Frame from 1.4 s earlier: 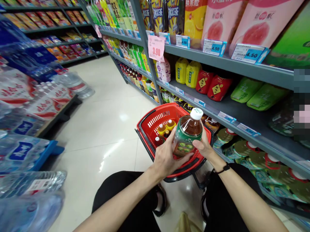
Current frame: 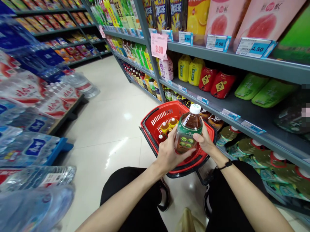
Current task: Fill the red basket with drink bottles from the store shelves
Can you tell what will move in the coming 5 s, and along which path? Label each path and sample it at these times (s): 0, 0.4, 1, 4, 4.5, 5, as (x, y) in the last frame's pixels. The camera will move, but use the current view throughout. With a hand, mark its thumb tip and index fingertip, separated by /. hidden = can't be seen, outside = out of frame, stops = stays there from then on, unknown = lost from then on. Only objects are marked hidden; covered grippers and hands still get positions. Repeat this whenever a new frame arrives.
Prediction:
green-label tea bottle with white cap: (188, 131) (182, 129) (180, 131) hidden hidden (168, 148)
left hand: (194, 149)/(178, 125) (179, 129)/(178, 127) (182, 131)/(176, 128) unknown

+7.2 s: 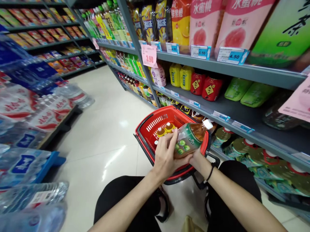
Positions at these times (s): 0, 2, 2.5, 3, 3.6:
green-label tea bottle with white cap: (190, 139) (159, 156) (162, 159) (170, 140) (178, 144)
left hand: (190, 152)/(178, 128) (136, 141)/(164, 129) unknown
right hand: (184, 136)/(179, 130) (151, 191)/(166, 144) (148, 196)/(162, 152) (178, 128)/(166, 132) (183, 152)/(181, 131)

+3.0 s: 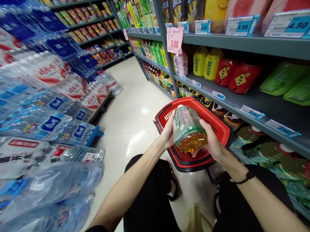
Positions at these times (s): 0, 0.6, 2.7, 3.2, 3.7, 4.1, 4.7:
green-label tea bottle with white cap: (188, 130) (196, 136) (187, 152) hidden hidden hidden (183, 152)
green-label tea bottle with white cap: hidden hidden hidden outside outside outside (220, 112)
left hand: (176, 110)/(190, 114) (199, 143)/(195, 120) (197, 150)/(196, 146) (198, 152)/(197, 154) unknown
right hand: (199, 117)/(185, 121) (200, 144)/(199, 123) (210, 148)/(213, 146) outside outside outside (226, 113)/(231, 107)

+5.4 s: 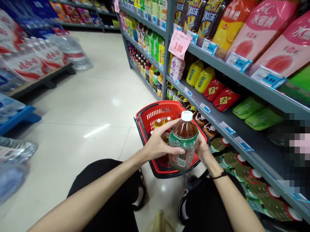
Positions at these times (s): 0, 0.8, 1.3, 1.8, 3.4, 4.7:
green-label tea bottle with white cap: (183, 143) (181, 141) (179, 149) (179, 150) (188, 142) (181, 153)
right hand: (197, 147)/(187, 127) (188, 153)/(185, 137) (182, 169)/(175, 139) (181, 171)/(174, 140) (194, 130)/(190, 135) (200, 135)/(199, 135)

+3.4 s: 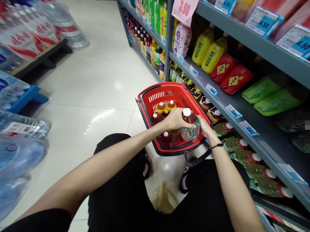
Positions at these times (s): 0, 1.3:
green-label tea bottle with white cap: (189, 125) (182, 136)
left hand: (196, 127)/(192, 115) (186, 139)/(183, 132)
right hand: (196, 113)/(192, 118) (203, 118)/(201, 118)

